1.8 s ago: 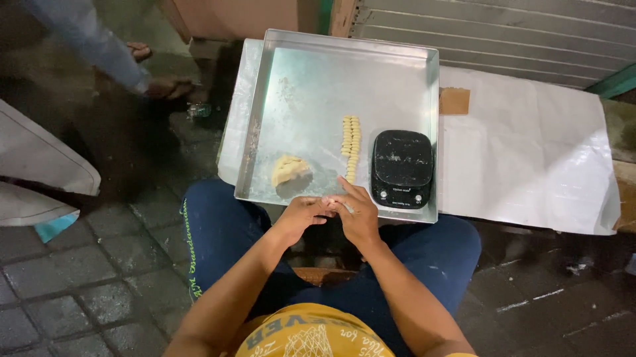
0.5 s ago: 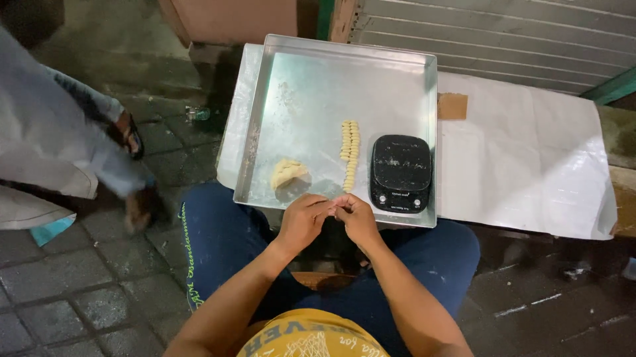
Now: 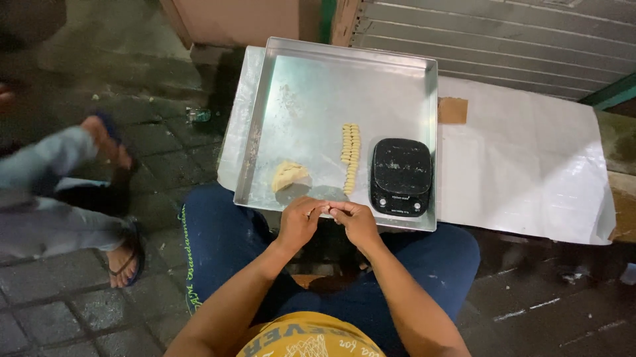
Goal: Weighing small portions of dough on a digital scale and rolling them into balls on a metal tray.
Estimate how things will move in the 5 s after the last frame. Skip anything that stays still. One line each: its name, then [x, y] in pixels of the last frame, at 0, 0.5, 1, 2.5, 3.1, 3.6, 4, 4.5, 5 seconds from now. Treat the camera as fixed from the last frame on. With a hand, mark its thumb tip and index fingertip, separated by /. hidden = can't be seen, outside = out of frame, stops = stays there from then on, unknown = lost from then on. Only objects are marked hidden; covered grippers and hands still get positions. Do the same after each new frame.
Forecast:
left hand: [325, 206]/[327, 203] [324, 208]/[321, 204] [324, 208]/[328, 205] [321, 187]/[351, 177] [301, 176]/[343, 178] [298, 176]/[345, 176] [293, 175]/[345, 176] [303, 175]/[349, 175] [323, 193]/[358, 204]
right hand: [331, 212]/[329, 204] [327, 213]/[328, 205] [331, 211]/[330, 205] [318, 205]/[329, 169] [293, 278]/[301, 201] [312, 264]/[316, 195] [304, 287]/[303, 204] [310, 254]/[328, 187] [320, 236]/[333, 177]

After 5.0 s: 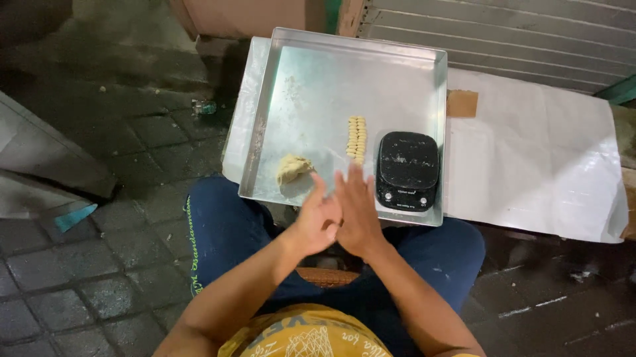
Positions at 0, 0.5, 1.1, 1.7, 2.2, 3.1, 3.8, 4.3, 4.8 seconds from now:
left hand: [326, 188]/[362, 200] [325, 185]/[361, 209] [305, 193]/[348, 175] [298, 170]/[344, 168] [299, 168]/[349, 171] [312, 180]/[348, 178] [300, 171]/[341, 183] [301, 191]/[334, 179] [322, 212]/[347, 197]
right hand: [323, 231]/[337, 173] [324, 238]/[341, 166] [303, 278]/[309, 191] [310, 267]/[315, 191] [307, 258]/[313, 190] [291, 286]/[290, 208] [311, 252]/[321, 185] [301, 270]/[310, 201] [297, 286]/[302, 200]

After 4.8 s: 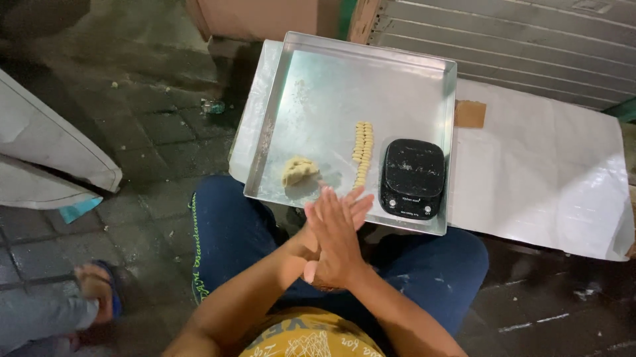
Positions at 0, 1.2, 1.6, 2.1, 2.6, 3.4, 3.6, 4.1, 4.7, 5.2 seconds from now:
left hand: [330, 213]/[355, 199] [321, 179]/[360, 183] [335, 216]/[367, 204] [335, 216]/[360, 200] [343, 207]/[370, 198] [325, 182]/[360, 184] [327, 207]/[352, 211] [326, 180]/[368, 190] [322, 176]/[362, 200] [325, 207]/[372, 187]
right hand: [303, 285]/[310, 200] [307, 281]/[312, 204] [319, 264]/[325, 192] [326, 263]/[343, 184] [334, 256]/[351, 177] [311, 282]/[318, 206] [331, 242]/[351, 176] [310, 267]/[323, 196] [326, 250]/[334, 184] [326, 283]/[327, 193]

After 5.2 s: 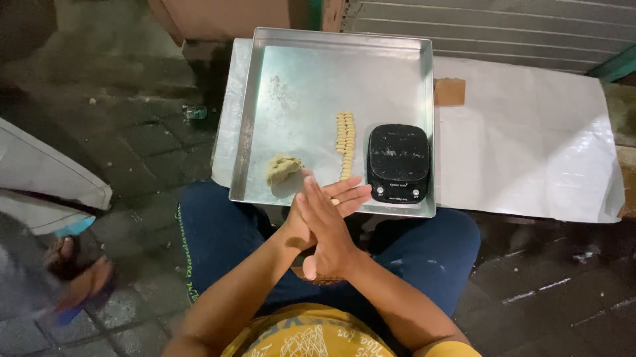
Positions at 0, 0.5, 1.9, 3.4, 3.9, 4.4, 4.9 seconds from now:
left hand: [302, 206]/[349, 180] [311, 180]/[321, 171] [311, 184]/[340, 172] [314, 187]/[344, 185] [299, 213]/[343, 181] [311, 201]/[345, 192] [304, 190]/[348, 174]
right hand: [305, 282]/[299, 192] [296, 259]/[301, 181] [307, 250]/[311, 179] [298, 281]/[296, 194] [300, 262]/[303, 184] [310, 252]/[321, 172] [314, 243]/[323, 164]

